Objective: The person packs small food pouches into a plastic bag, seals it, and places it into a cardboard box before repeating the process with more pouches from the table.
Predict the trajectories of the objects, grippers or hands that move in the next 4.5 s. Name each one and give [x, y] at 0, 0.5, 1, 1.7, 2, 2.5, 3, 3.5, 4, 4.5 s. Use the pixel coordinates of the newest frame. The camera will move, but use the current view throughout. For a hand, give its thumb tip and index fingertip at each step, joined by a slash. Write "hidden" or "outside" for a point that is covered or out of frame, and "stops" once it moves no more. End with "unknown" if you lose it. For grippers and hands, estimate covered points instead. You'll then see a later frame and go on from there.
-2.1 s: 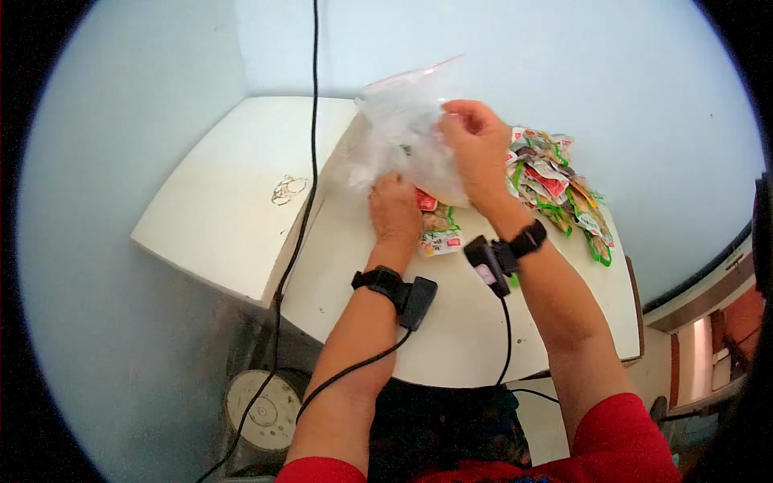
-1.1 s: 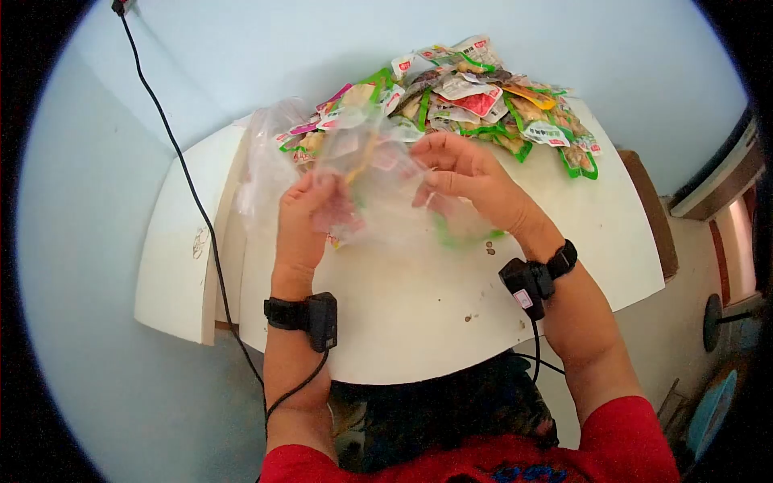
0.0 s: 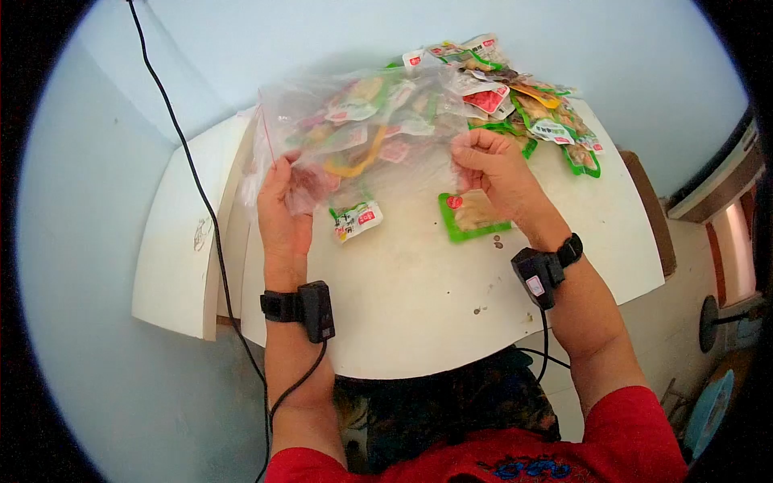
clear plastic zip bag: [362, 135] [364, 130] [295, 244] [337, 264] [337, 272] [318, 337] [335, 275] [339, 279] [327, 283] [320, 275]
left hand: [284, 161]/[300, 154] [280, 163]/[295, 154] [202, 327]/[197, 325] [402, 286]/[395, 281] [391, 301]/[390, 290] [324, 406]/[317, 412] [391, 285]/[380, 283] [373, 285]/[369, 282] [374, 287]/[359, 270] [379, 304]/[372, 273]
right hand: [456, 149]/[453, 149] [466, 135]/[467, 145] [436, 166]/[435, 188] [413, 235]/[400, 247] [408, 237]/[392, 248] [405, 245]/[392, 257] [405, 249]/[407, 259] [403, 258]/[426, 259] [399, 272]/[355, 252] [405, 266]/[369, 262]

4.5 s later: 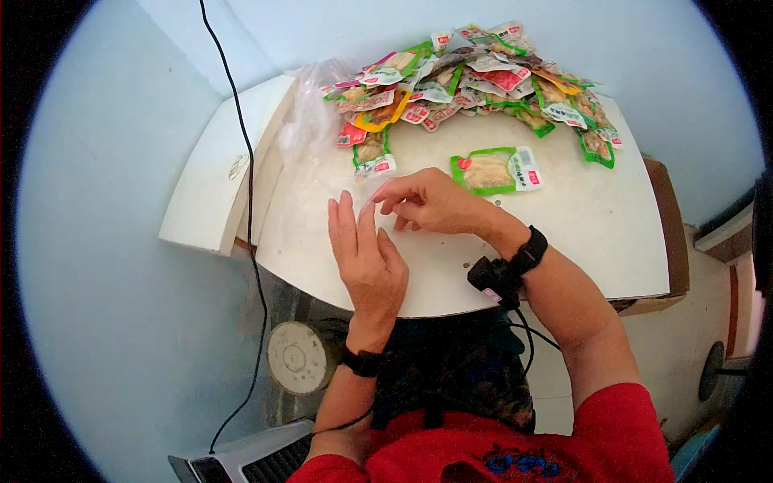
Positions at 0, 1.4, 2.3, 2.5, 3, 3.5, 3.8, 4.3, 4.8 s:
clear plastic zip bag: [329, 203] [305, 227] [319, 228] [321, 230] [327, 229] [331, 234] [332, 233] [333, 230] [339, 230]
small green-edged food pouch: [372, 153] [421, 145] [473, 238] [435, 224] [348, 218] [333, 233] [328, 235] [330, 229] [334, 229]
left hand: [374, 236]/[370, 205] [362, 248]/[353, 212] [382, 254]/[368, 199] [386, 253]/[373, 200] [398, 246]/[388, 200] [404, 249]/[384, 202] [410, 248]/[383, 201] [412, 247]/[387, 201] [421, 248]/[386, 198]
right hand: [403, 209]/[374, 200] [425, 108]/[430, 116] [509, 230]/[499, 210] [467, 231]/[460, 208] [384, 215]/[374, 207] [382, 210]/[376, 212] [377, 219]/[377, 221] [388, 216]/[380, 215] [374, 224]/[377, 223]

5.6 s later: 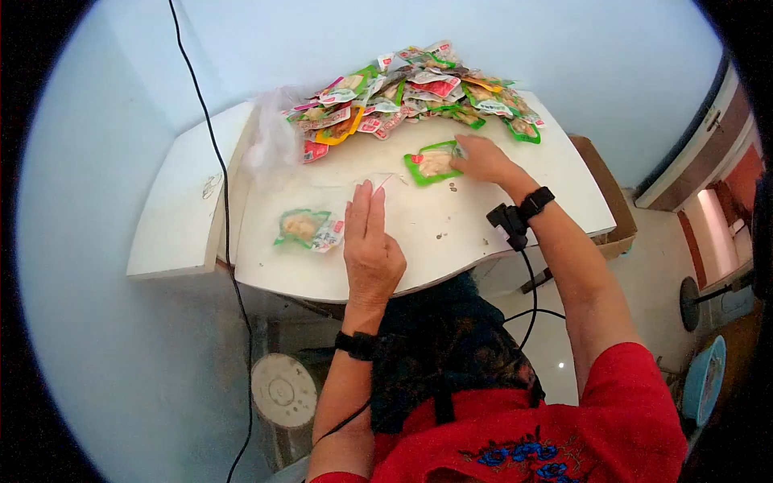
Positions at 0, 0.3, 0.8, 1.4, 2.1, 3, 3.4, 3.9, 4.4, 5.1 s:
light green rectangular food pouch: [438, 162] [446, 167] [449, 163] [423, 215] [311, 226] [302, 235] stops
small green-edged food pouch: [524, 128] [524, 128] [524, 128] [524, 128] [524, 128] [524, 128] [524, 128] [519, 132] [484, 161] [493, 161]
left hand: [375, 234]/[378, 186] [374, 233]/[380, 189] [371, 236]/[377, 190] [383, 239]/[379, 186] [413, 245]/[375, 193] [384, 232]/[359, 189] [385, 223]/[365, 186] [388, 222]/[369, 187] [386, 221]/[369, 187] [380, 223]/[368, 188]
right hand: [451, 165]/[457, 141] [461, 173]/[468, 150] [469, 158]/[471, 149] [441, 206]/[429, 193] [355, 220]/[346, 209] [350, 235]/[337, 214] [494, 146]/[498, 133] [529, 146]/[521, 128] [491, 168]/[489, 164] [507, 165]/[506, 147]

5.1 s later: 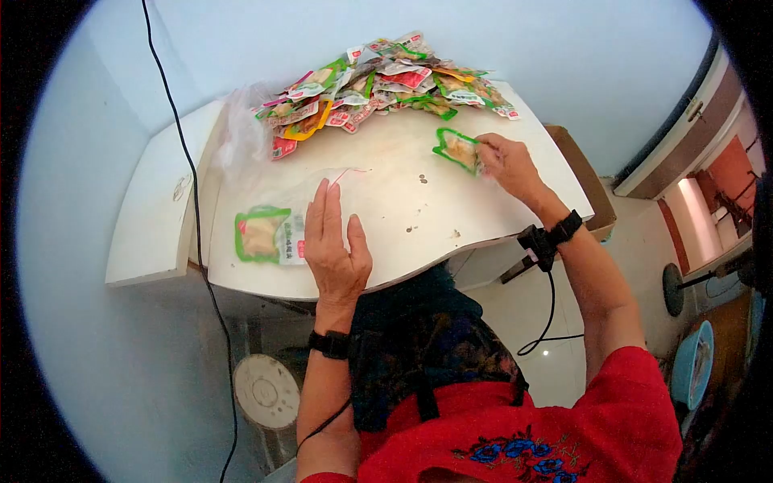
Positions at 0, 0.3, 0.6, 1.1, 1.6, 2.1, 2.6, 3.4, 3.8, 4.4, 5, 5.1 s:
small green-edged food pouch: [465, 152] [455, 160] [444, 174] [368, 201] [308, 185] [302, 189] [297, 188] [290, 188] stops
yellow-edged food pouch: [309, 122] [309, 122] [309, 122] [309, 122] [309, 122] [309, 122] [309, 122] [309, 122] [309, 122] [320, 123] [411, 191] [409, 189]
left hand: [347, 219]/[334, 184] [338, 223]/[335, 183] [335, 233]/[336, 182] [345, 234]/[347, 182] [354, 220]/[344, 184] [351, 228]/[349, 182] [352, 223]/[350, 183] [342, 229]/[340, 183] [338, 230]/[337, 187] [333, 230]/[333, 189] [335, 235]/[341, 189] [338, 233]/[342, 190]
right hand: [479, 155]/[478, 138] [471, 164]/[470, 156] [464, 169]/[459, 164] [383, 190]/[371, 181] [337, 193]/[322, 190] [345, 173]/[327, 184] [333, 179]/[321, 185] [345, 183]/[340, 187] [325, 125]/[328, 129] [335, 126]/[330, 129] [429, 161]/[453, 150] [421, 182]/[450, 163]

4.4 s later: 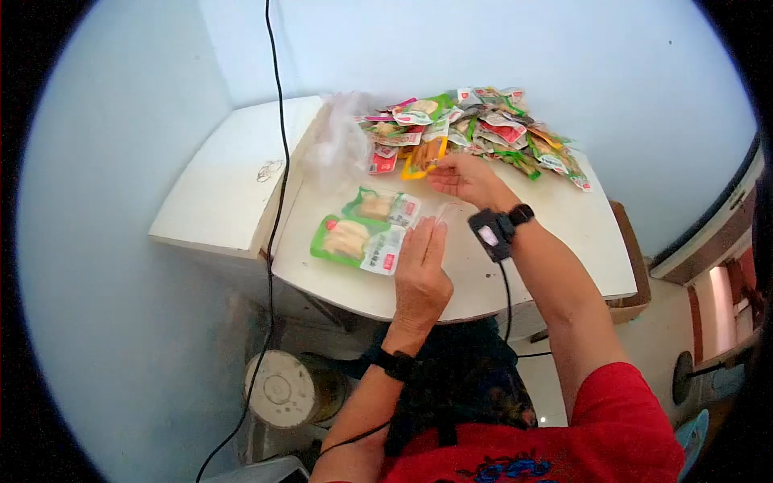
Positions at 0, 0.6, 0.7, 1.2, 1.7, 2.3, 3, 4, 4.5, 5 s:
clear plastic zip bag: [376, 229] [392, 232] [391, 234] [382, 233] [384, 232] [386, 231] [386, 229] [395, 231] [392, 231] [405, 194]
light green rectangular food pouch: [358, 244] [358, 244] [358, 244] [358, 244] [358, 244] [358, 244] [358, 244] [358, 244] [358, 244] [374, 214]
yellow-edged food pouch: [426, 153] [498, 240] [492, 237] [499, 246] [501, 239] [469, 234] [394, 211] [390, 208] [391, 208] [436, 186]
left hand: [428, 259]/[441, 222] [428, 263]/[448, 223] [431, 262]/[449, 225] [433, 261]/[448, 225] [431, 263]/[448, 223] [442, 262]/[460, 222] [448, 257]/[461, 218] [440, 291]/[442, 242] [430, 276]/[433, 255] [373, 178]/[383, 177]
right hand: [440, 160]/[433, 161] [519, 217]/[537, 211] [505, 234]/[530, 221] [511, 245]/[526, 233] [514, 242]/[521, 237] [487, 233]/[477, 226] [437, 209]/[420, 209] [466, 224]/[461, 218] [466, 228]/[453, 201] [457, 176]/[461, 168]

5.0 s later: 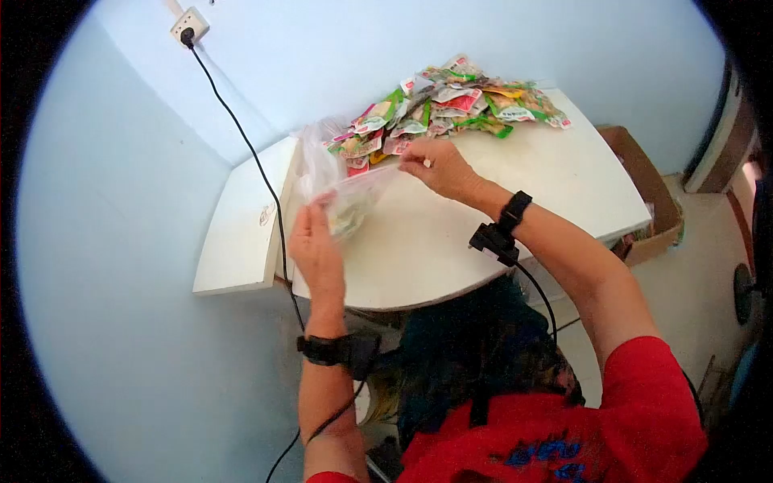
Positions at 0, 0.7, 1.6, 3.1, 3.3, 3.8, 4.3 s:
clear plastic zip bag: [354, 202] [404, 127] [417, 113] stops
light green rectangular food pouch: [345, 223] [396, 158] [401, 135] [411, 149] [415, 156] [409, 147] [409, 148]
yellow-edged food pouch: [383, 184] [428, 138] [430, 117] [439, 115] stops
left hand: [314, 202]/[328, 196] [329, 125]/[341, 116] [398, 91]/[394, 88] [374, 94]/[369, 98] [376, 94]/[371, 96] [372, 95]/[367, 98] [372, 100]/[367, 99]
right hand: [403, 168]/[403, 159] [429, 83]/[432, 92] [435, 84]/[438, 88] [429, 75]/[431, 79] [433, 71]/[435, 77] [430, 70]/[434, 80] [436, 71]/[441, 82]

